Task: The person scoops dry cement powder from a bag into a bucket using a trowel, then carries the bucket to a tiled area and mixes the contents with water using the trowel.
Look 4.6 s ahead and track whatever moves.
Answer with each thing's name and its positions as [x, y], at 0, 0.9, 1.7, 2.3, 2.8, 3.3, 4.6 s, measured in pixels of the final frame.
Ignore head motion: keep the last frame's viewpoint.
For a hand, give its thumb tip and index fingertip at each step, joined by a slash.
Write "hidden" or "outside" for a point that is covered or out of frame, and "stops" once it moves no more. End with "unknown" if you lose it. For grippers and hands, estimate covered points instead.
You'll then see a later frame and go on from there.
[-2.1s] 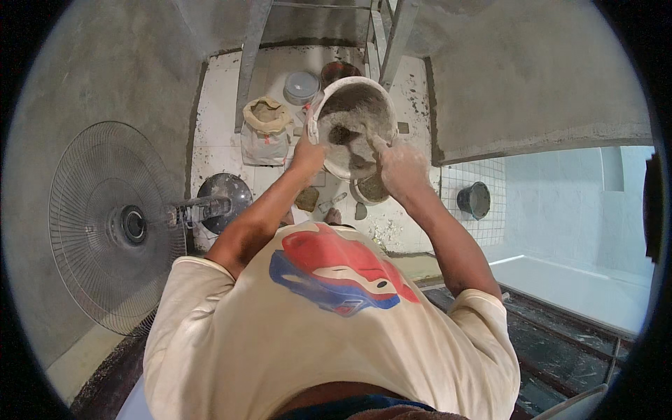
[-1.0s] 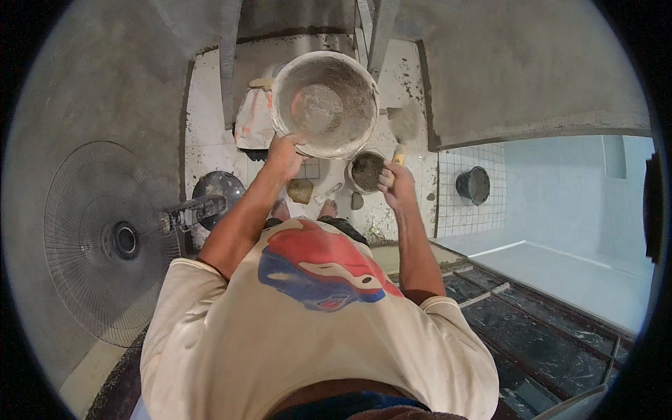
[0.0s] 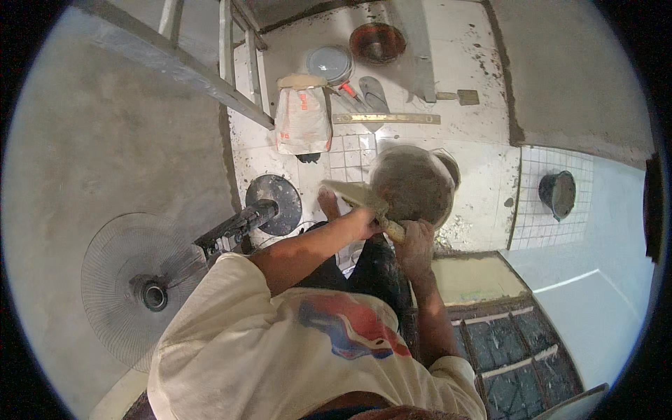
white plastic bucket: [412, 187] [353, 168] [279, 168] [386, 197] [397, 246] [374, 207] [420, 380]
trowel with yellowish wooden handle: [365, 202] [369, 179] [334, 135] [393, 167] [367, 246] [364, 352] [330, 386]
small white sack with orange print: [302, 115] [299, 134] [252, 136] [298, 168] [302, 208] [302, 208] hidden
left hand: [385, 200]/[390, 201] [305, 162]/[299, 150] [285, 206]/[281, 196] [304, 173]/[309, 177] [365, 218]/[368, 220] [352, 199]/[355, 199] [410, 374]/[416, 370]
right hand: [396, 235]/[405, 225] [374, 202]/[377, 184] [309, 165]/[309, 162] [375, 216]/[388, 204] [360, 276]/[371, 269] [325, 355]/[330, 357] [323, 382]/[321, 380]

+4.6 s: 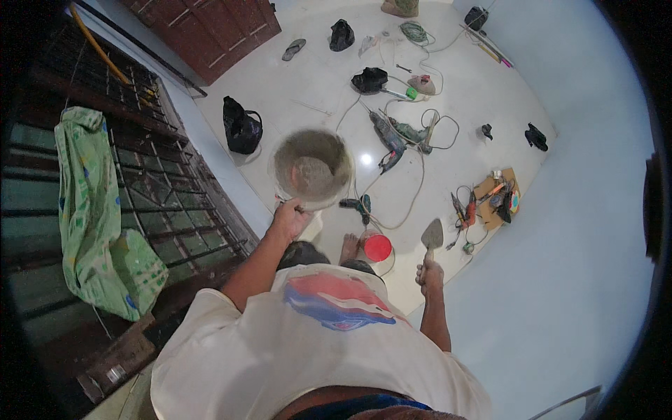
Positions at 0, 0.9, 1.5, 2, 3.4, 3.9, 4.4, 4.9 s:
white plastic bucket: [312, 168] [310, 14] outside outside outside stops
trowel with yellowish wooden handle: [432, 240] [299, 46] outside outside outside stops
left hand: [302, 201]/[303, 190] [300, 38]/[306, 35] outside outside outside stops
right hand: [427, 258]/[424, 261] [307, 36]/[304, 42] outside outside unknown

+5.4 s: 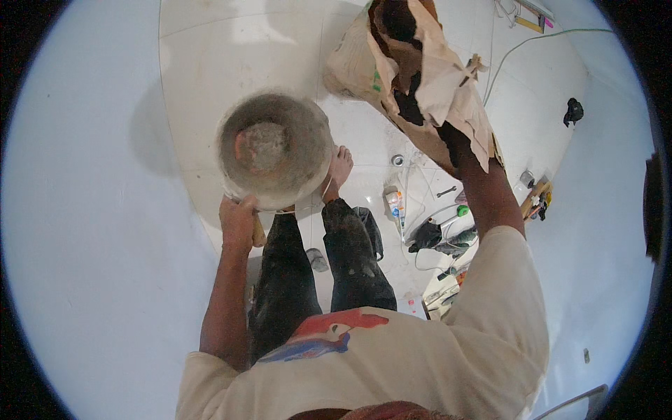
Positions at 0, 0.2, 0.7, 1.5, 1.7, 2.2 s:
white plastic bucket: [274, 150] [274, 151] [291, 151] [308, 156] [325, 147] [335, 148]
trowel with yellowish wooden handle: [257, 230] [255, 231] [263, 238] [257, 228] [277, 223] [283, 226]
cement-coated trowel with brown handle: hidden hidden hidden [426, 105] [431, 117] [386, 157]
left hand: [253, 197]/[248, 186] [252, 200]/[248, 189] [262, 209]/[257, 192] [278, 208]/[262, 178] [294, 198]/[277, 169] [303, 201]/[290, 173]

